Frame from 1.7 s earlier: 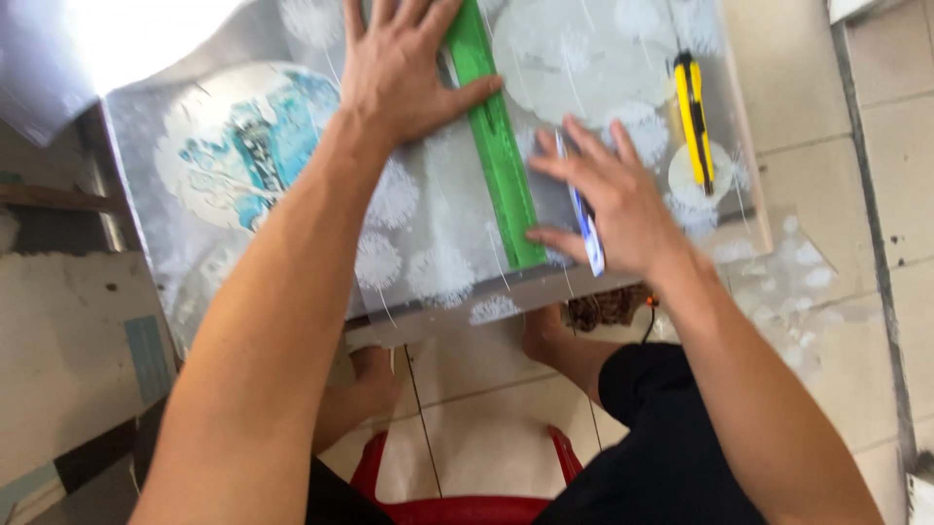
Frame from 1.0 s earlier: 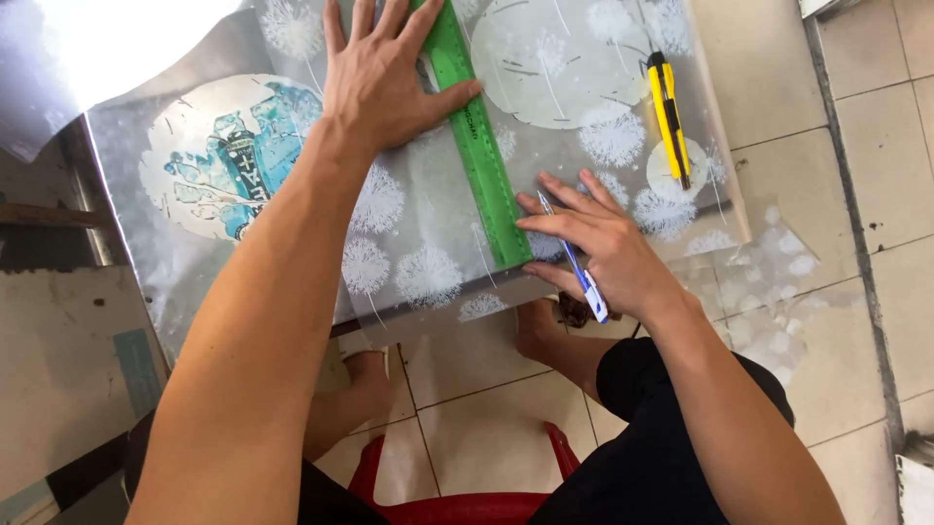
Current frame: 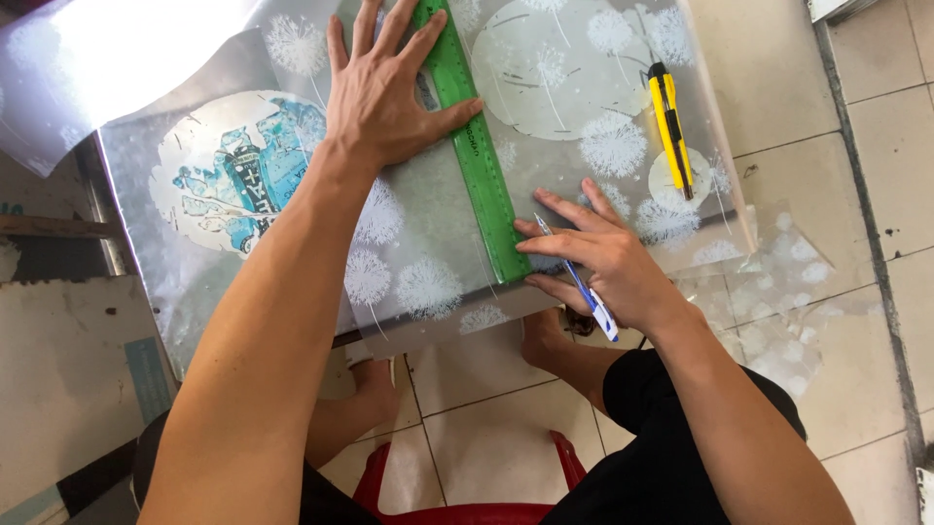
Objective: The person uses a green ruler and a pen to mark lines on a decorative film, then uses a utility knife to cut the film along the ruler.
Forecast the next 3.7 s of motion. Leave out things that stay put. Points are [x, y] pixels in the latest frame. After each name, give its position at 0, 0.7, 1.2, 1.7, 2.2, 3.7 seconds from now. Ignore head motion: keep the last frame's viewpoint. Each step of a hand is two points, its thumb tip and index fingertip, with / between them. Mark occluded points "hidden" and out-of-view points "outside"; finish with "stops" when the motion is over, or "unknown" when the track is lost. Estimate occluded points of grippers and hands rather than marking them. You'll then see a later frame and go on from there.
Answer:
left hand: [481, 105]/[444, 10] [483, 100]/[448, 8] [480, 103]/[450, 12] [481, 104]/[447, 8] [471, 87]/[442, 11] [473, 119]/[439, 9]
right hand: [528, 282]/[521, 250] [537, 281]/[526, 244] [533, 285]/[523, 246] [527, 291]/[519, 251] [528, 264]/[518, 231] outside/[452, 7]

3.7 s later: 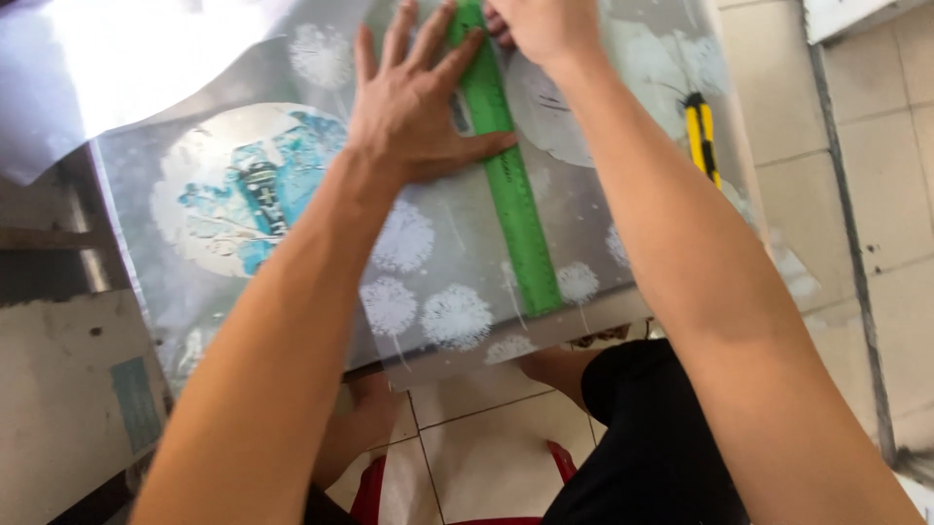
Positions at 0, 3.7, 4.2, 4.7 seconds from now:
green plastic ruler: [504, 157] hidden [507, 192] [518, 235]
right hand: outside/[490, 18] [545, 150]/[529, 132] [551, 134]/[531, 116] [552, 130]/[535, 107]

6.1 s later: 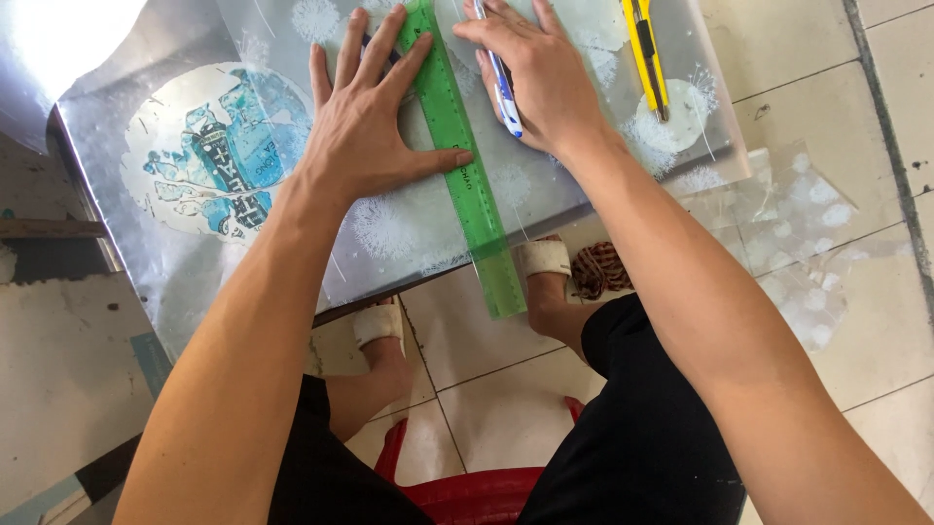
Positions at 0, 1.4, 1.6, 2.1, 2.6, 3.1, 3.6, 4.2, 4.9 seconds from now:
green plastic ruler: [463, 160] [464, 165] [465, 164] [465, 166] [464, 166] [460, 169] [463, 165] [465, 161] [458, 136]
blue and white pen: [498, 70] [499, 72] [545, 46] [538, 102] [549, 181] [543, 184] [532, 143] [634, 280] [553, 205]
frosted dandelion-pattern film: [467, 85] [467, 85] [467, 85] [467, 85] [467, 85] [467, 85] [467, 85] [467, 85] [488, 74]
left hand: [471, 155]/[430, 31] [471, 155]/[429, 31] [471, 155]/[429, 30] [470, 157]/[428, 32] [471, 159]/[427, 29] [469, 162]/[425, 32] [472, 159]/[427, 31] [471, 153]/[431, 26] [470, 130]/outside
right hand: [480, 50]/[455, 29] [484, 53]/[458, 26] [503, 24]/outside [485, 105]/[494, 114] [497, 182]/[505, 185] [492, 173]/[498, 175] [484, 135]/[491, 141] [589, 247]/[584, 213] [494, 236]/[518, 162]

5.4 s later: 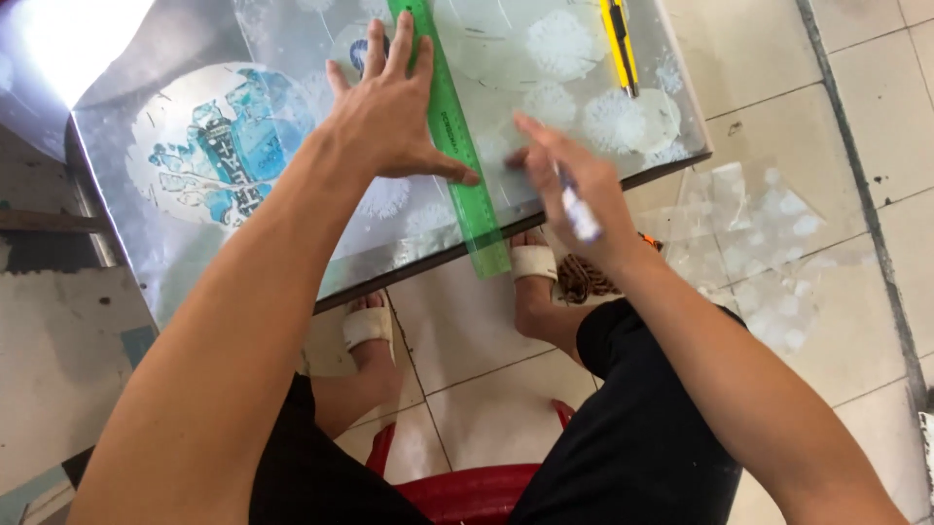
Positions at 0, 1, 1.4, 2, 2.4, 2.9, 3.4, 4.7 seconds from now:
blue and white pen: [572, 197] [554, 168] [552, 170] [548, 172] [548, 173] [550, 173] [545, 192] [537, 122]
right hand: [532, 158]/[515, 118] [496, 167]/[508, 171] [495, 168]/[508, 174] [494, 170]/[507, 176] [493, 170]/[506, 177] [494, 170]/[509, 175] [495, 187]/[512, 197] [488, 160]/[504, 168]

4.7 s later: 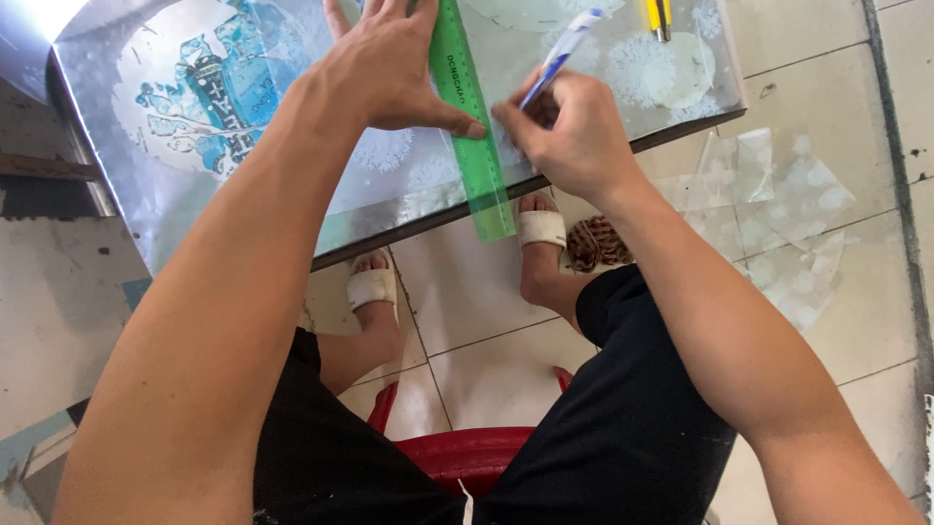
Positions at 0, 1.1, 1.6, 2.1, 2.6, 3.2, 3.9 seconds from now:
green plastic ruler: [460, 88] [460, 88] [456, 111] [478, 214] [488, 238] [419, 168] [417, 116]
blue and white pen: [552, 67] [543, 84] [524, 134] [541, 238] [550, 282] [644, 131] [644, 318]
yellow and black utility knife: [658, 12] [658, 12] [658, 12] [658, 12] [658, 12] [668, 121] [653, 337]
frosted dandelion-pattern film: [493, 41] [493, 41] [475, 11] [424, 39] [407, 38] [406, 50] [451, 16]
left hand: [484, 136]/outside [485, 137]/outside [497, 169]/outside [510, 271]/[457, 120] [518, 273]/[456, 159] [403, 215]/[331, 149] [385, 182]/[330, 128]
right hand: [496, 110]/[514, 119] [497, 115]/[511, 129] [501, 126]/[492, 89] [515, 225]/[509, 202] [505, 268]/[532, 256] [635, 106]/[662, 94] [653, 325]/[651, 311]

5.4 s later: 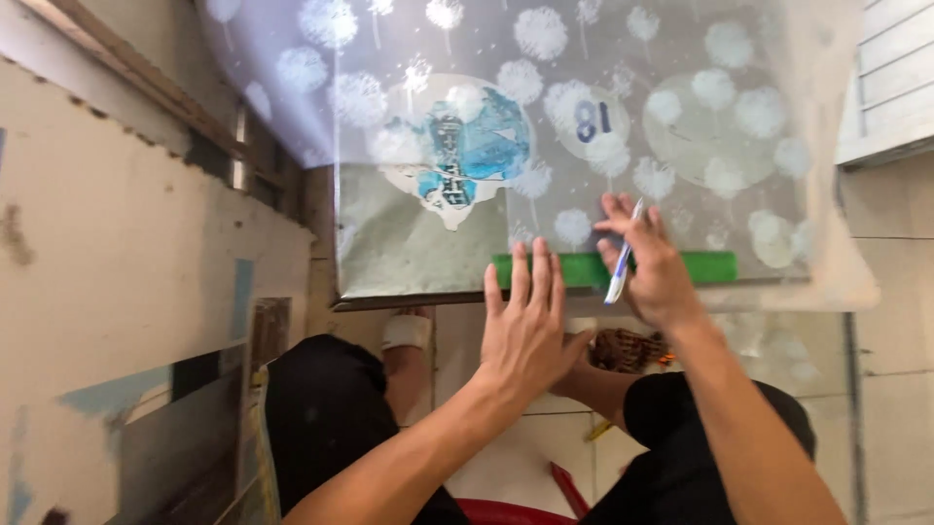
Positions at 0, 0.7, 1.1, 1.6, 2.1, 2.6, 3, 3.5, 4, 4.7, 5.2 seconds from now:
green plastic ruler: [613, 270] [567, 183] [565, 168] [568, 157] stops
blue and white pen: [625, 252] [695, 195] [694, 177] [694, 168] [693, 170] [693, 172] [694, 170] [704, 99] [562, 89] [649, 95] [723, 101]
left hand: [587, 339]/[555, 258] [566, 245]/[517, 169] [576, 235]/[551, 167] [585, 220]/[553, 153] [589, 219]/[554, 150] [586, 218]/[554, 152] [597, 213]/[552, 148] [606, 222]/[568, 152] [601, 218]/[555, 159] [597, 214]/[569, 152] [597, 213]/[571, 155]
right hand: [596, 243]/[593, 225] [653, 195]/[668, 174] [656, 172]/[669, 156] [662, 163]/[673, 147] [663, 161]/[673, 148] [661, 164]/[673, 152] [661, 162]/[673, 151] [680, 88]/[647, 90] [524, 107]/[533, 117] [605, 111]/[617, 126] [678, 111]/[685, 126]

